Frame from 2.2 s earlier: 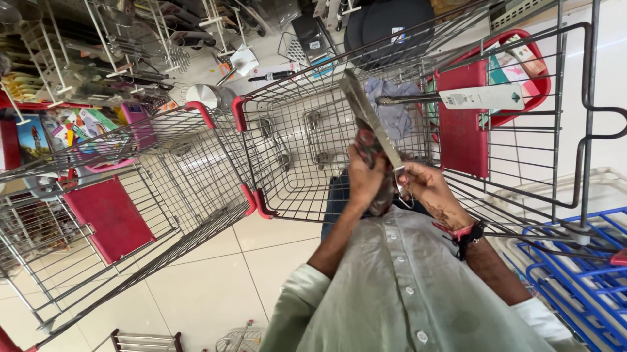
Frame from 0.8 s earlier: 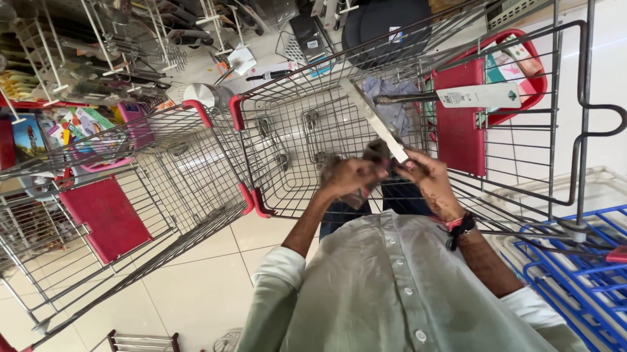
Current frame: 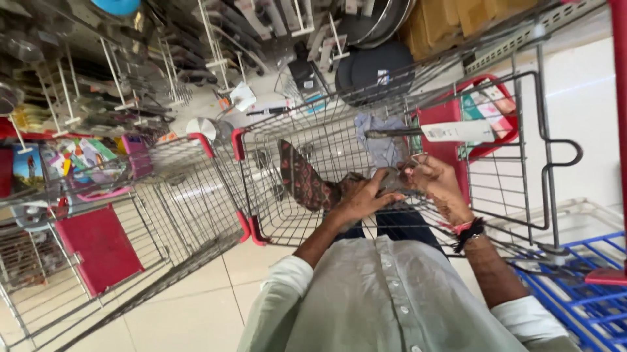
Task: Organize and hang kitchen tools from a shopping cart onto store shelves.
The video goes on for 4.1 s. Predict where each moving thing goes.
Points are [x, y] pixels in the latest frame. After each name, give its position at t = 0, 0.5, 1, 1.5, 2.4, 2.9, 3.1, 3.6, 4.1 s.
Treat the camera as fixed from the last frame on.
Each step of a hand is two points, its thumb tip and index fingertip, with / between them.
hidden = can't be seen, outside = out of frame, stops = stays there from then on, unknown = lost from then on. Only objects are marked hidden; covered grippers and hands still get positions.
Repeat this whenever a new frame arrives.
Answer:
flat steel tongs with hanging ring: [397, 180] [412, 70] outside hidden hidden hidden hidden hidden hidden
left hand: [399, 197]/[389, 169] [427, 55]/[419, 36] unknown
right hand: [409, 176]/[408, 163] [447, 29]/[438, 21] unknown

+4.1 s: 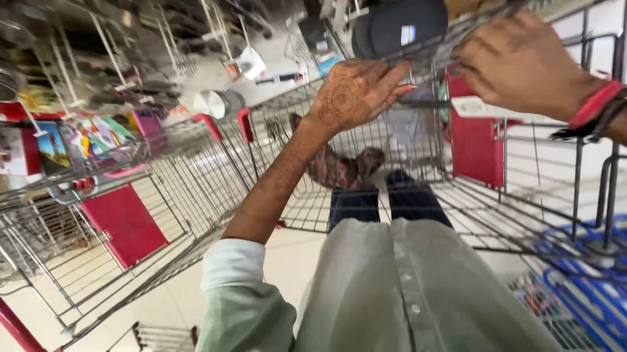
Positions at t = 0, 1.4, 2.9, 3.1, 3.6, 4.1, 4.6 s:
dark red-patterned cloth: [338, 168] [357, 151] [342, 147] [329, 147] [407, 169] [361, 162] [383, 160]
steel tongs on blue and yellow card: [460, 106] [428, 153] [419, 179] [415, 181] [402, 149] [400, 140] [396, 145]
left hand: [406, 92]/[406, 62] [362, 168]/[360, 162] [320, 124]/[325, 125] [314, 127]/[310, 125] [410, 175]/[404, 166] [360, 154]/[352, 141] [392, 149]/[385, 132]
right hand: [465, 74]/[472, 53] [419, 158]/[423, 149] [441, 170]/[408, 178] [435, 184]/[408, 171] [409, 155]/[402, 153] [413, 141]/[396, 132] [402, 154]/[392, 147]

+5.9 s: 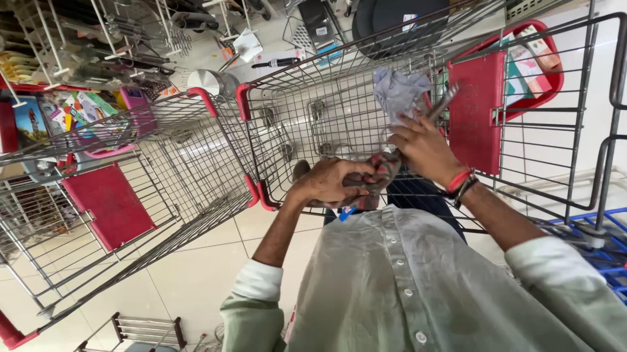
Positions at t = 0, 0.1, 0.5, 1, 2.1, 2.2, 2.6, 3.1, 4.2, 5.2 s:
dark red-patterned cloth: [364, 180] [358, 174] [289, 143] [373, 119] [378, 127] [382, 128] [309, 77] [376, 152] hidden hidden
steel tongs on blue and yellow card: [397, 154] [396, 152] [438, 140] [404, 128] [400, 114] [402, 109] [397, 123] [385, 116] outside hidden
left hand: [362, 192]/[371, 172] [353, 189]/[361, 171] [301, 154]/[301, 135] [373, 140]/[371, 123] [394, 115]/[394, 112] [399, 119]/[396, 112] [314, 64]/[313, 68] [374, 117]/[366, 97] outside unknown
right hand: [404, 158]/[389, 137] [402, 155]/[398, 143] [410, 151]/[417, 132] [400, 136]/[408, 113] [408, 128]/[408, 140] [410, 123]/[405, 133] [399, 138]/[398, 144] [389, 134]/[388, 122] outside unknown

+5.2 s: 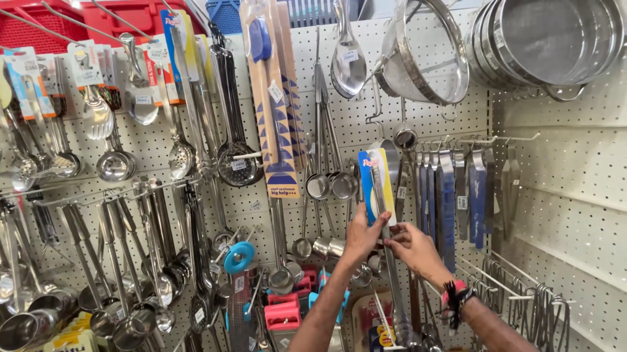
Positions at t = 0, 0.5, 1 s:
steel tongs on blue and yellow card: [386, 235] [423, 219] [453, 212]
left hand: [389, 214]/[376, 211] [426, 193]/[411, 190] [460, 184]/[441, 180]
right hand: [388, 243]/[395, 228] [423, 221]/[432, 198] [452, 211]/[463, 190]

